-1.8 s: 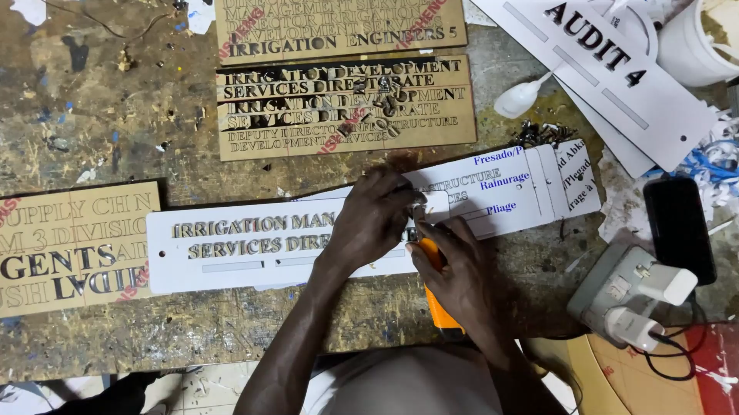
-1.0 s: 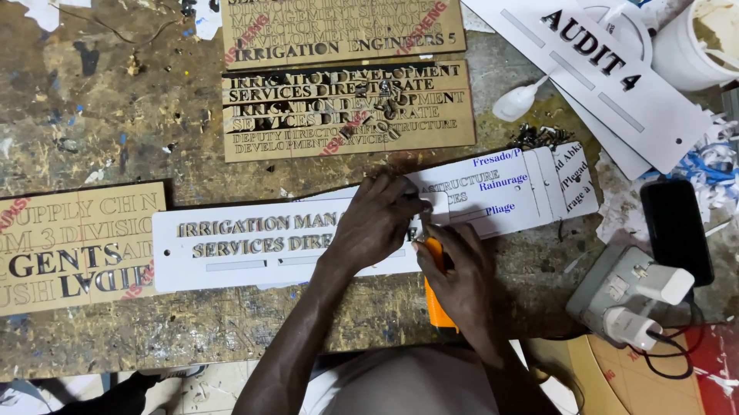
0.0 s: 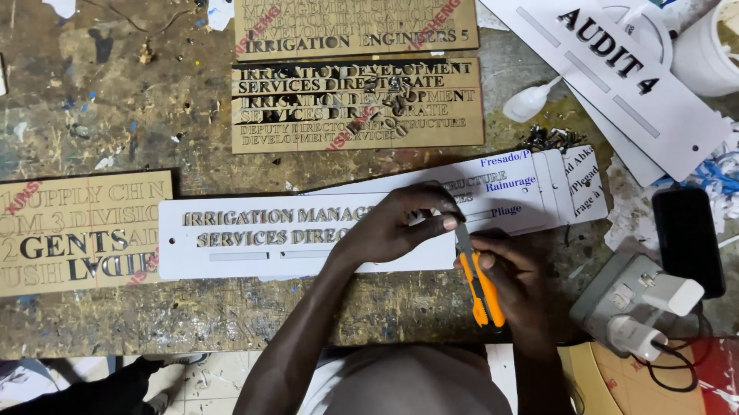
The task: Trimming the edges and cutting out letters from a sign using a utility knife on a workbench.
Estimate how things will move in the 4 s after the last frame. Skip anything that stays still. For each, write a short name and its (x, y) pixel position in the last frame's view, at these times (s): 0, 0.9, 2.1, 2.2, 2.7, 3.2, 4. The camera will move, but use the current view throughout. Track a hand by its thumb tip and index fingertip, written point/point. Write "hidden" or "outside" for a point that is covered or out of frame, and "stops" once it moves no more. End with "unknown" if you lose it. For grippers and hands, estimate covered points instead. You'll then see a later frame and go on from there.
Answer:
orange utility knife: (476, 277) (491, 266) (490, 266) (491, 265) (492, 264) (515, 253) (444, 239)
white Irrigation Management Services Directorate sign: (308, 235) (308, 235) (311, 232) (311, 233) (310, 233) (311, 235) (337, 228)
left hand: (458, 223)/(464, 219) (411, 172)/(414, 164) (433, 184)/(460, 171) (429, 181)/(463, 151) (380, 183)/(399, 153) (365, 275)/(350, 199) (383, 242)/(373, 188)
right hand: (472, 267)/(462, 250) (495, 247)/(484, 230) (500, 245)/(489, 228) (500, 244)/(489, 229) (502, 246)/(491, 229) (539, 217)/(504, 204) (429, 244)/(425, 221)

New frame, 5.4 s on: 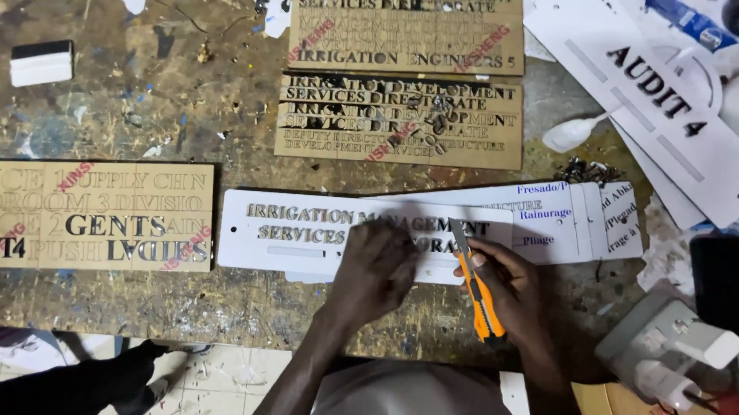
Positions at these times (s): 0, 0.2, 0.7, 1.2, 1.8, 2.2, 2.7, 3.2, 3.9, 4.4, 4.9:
orange utility knife: (477, 284) (476, 284) (476, 287) (473, 290) (448, 297) (446, 295) (446, 295) (447, 296) (447, 297) (446, 297) (453, 293)
left hand: (411, 261)/(424, 249) (431, 282)/(434, 267) (391, 204)/(388, 194) (394, 207)/(394, 201) (409, 226)/(417, 216) (408, 232)/(424, 215) (411, 239)/(431, 227) (407, 239)/(442, 212) (413, 233)/(418, 215) (410, 238)/(423, 236) (411, 233)/(430, 230)
right hand: (475, 260)/(468, 240) (476, 261)/(468, 245) (475, 261)/(464, 244) (460, 270)/(456, 250) (430, 276)/(432, 249) (426, 277)/(429, 245) (424, 276)/(431, 247) (428, 274)/(434, 247) (427, 277)/(433, 247) (420, 271)/(432, 247) (433, 270)/(439, 247)

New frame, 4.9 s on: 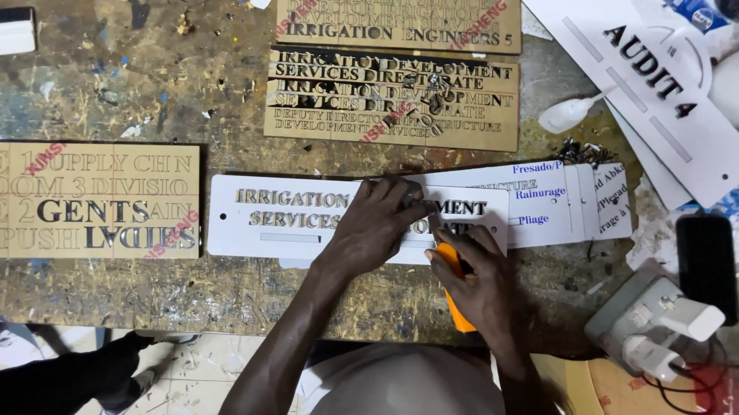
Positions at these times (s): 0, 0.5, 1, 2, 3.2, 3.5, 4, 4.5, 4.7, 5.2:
orange utility knife: (453, 277) (458, 226) (463, 228) (474, 254) (441, 281) (440, 280) (438, 281) (440, 284) (442, 284) (451, 278)
left hand: (410, 218)/(430, 214) (407, 205)/(415, 174) (407, 198)/(407, 167) (399, 190)/(393, 165) (410, 239)/(422, 226) (416, 250)/(423, 224) (416, 249)/(421, 229) (422, 252)/(425, 229) (421, 253)/(424, 240) (408, 250)/(425, 230)
right hand: (432, 254)/(438, 231) (443, 225)/(436, 207) (452, 225)/(444, 205) (500, 231)/(479, 212) (436, 293)/(428, 256) (432, 292)/(431, 256) (429, 290)/(427, 267) (432, 294)/(430, 268) (432, 292)/(429, 267) (441, 284)/(436, 261)

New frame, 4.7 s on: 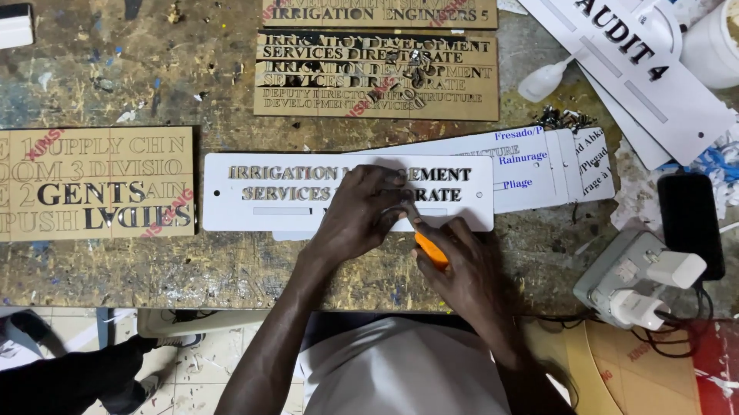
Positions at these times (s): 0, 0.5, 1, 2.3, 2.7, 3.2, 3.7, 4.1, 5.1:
orange utility knife: (430, 246) (438, 240) (439, 245) (437, 238) (451, 244) (444, 246) (433, 262) (425, 260) (418, 263)
left hand: (407, 215)/(409, 202) (395, 215)/(410, 193) (401, 206)/(407, 190) (393, 208)/(395, 196) (397, 205)/(394, 206) (390, 195)/(395, 195) (397, 214)/(400, 204) (401, 227)/(400, 204) (399, 222)/(406, 206)
right hand: (421, 255)/(416, 230) (430, 247)/(423, 224) (432, 256)/(421, 233) (432, 245)/(428, 229) (442, 250)/(433, 227) (435, 240)/(427, 213) (429, 244)/(421, 214) (424, 242)/(419, 208) (421, 244)/(419, 210)

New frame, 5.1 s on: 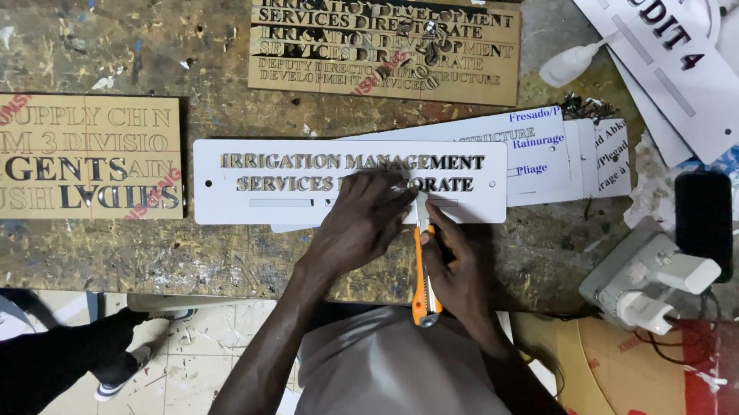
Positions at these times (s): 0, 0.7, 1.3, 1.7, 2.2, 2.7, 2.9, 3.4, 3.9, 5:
orange utility knife: (424, 261) (440, 246) (447, 241) (455, 240) (448, 236) (443, 227) (461, 223) (441, 252) stops
left hand: (406, 216)/(414, 200) (407, 199)/(411, 179) (408, 194)/(408, 181) (386, 155)/(392, 150) (365, 127)/(374, 116) (400, 149)/(398, 119) (369, 154)/(380, 148) (393, 196)/(394, 180) (389, 204)/(392, 187) (389, 201)/(394, 191)
right hand: (429, 241)/(428, 204) (448, 226)/(446, 191) (448, 224)/(444, 189) (455, 220)/(451, 183) (447, 213)/(445, 176) (442, 235)/(440, 193) (446, 238)/(442, 195) (438, 233)/(431, 199) (437, 234)/(430, 200) (433, 235)/(426, 200)

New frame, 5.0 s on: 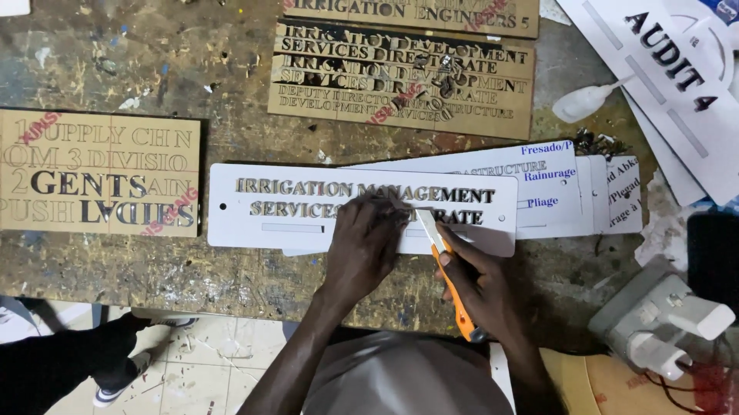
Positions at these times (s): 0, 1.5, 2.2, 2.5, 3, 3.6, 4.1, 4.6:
orange utility knife: (450, 277) (459, 262) (467, 255) (466, 255) (468, 253) stops
right hand: (443, 263)/(437, 228) (451, 254)/(439, 221) (462, 242)/(447, 214) (460, 243)/(444, 214) (461, 240)/(445, 211) (460, 241)/(442, 210) (465, 241)/(447, 213) (466, 241)/(448, 211)

